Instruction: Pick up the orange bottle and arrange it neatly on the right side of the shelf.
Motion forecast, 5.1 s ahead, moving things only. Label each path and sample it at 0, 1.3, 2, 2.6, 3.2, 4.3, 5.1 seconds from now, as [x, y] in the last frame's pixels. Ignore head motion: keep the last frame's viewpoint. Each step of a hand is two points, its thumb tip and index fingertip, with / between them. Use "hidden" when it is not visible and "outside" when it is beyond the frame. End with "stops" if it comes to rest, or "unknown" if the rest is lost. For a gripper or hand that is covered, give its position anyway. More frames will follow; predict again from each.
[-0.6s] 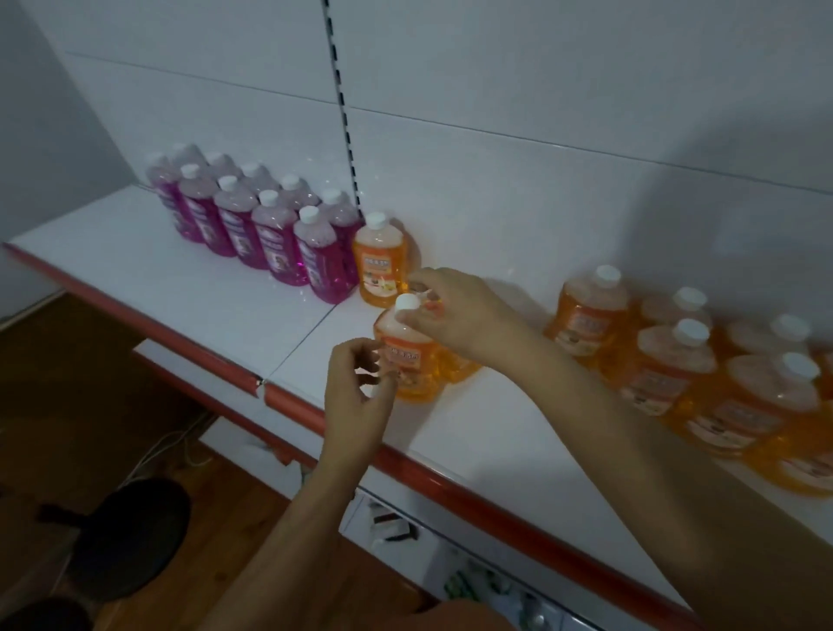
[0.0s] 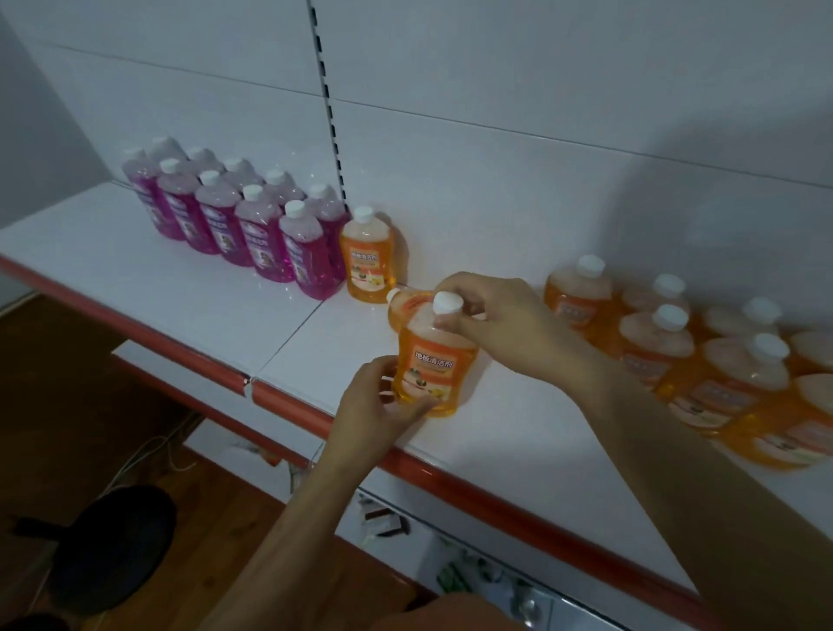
orange bottle with white cap: [433, 360] [544, 333] stops
orange bottle with white cap: [368, 258] [368, 258] [347, 242] [431, 236] [491, 274] [460, 238] [460, 238]
orange bottle with white cap: [413, 311] [413, 311] [413, 311] [413, 311] [413, 311] [384, 289] [458, 295]
left hand: [436, 396]/[410, 359] [365, 320]/[356, 301] [345, 278]/[351, 246] [440, 276]/[441, 254] [497, 305]/[492, 282] [374, 306]/[395, 311] [475, 337]/[476, 296]
right hand: [435, 312]/[429, 301] [383, 258]/[390, 217] [347, 211]/[358, 213] [446, 203]/[452, 196] [511, 253]/[519, 237] [380, 265]/[408, 239] [467, 252]/[476, 238]

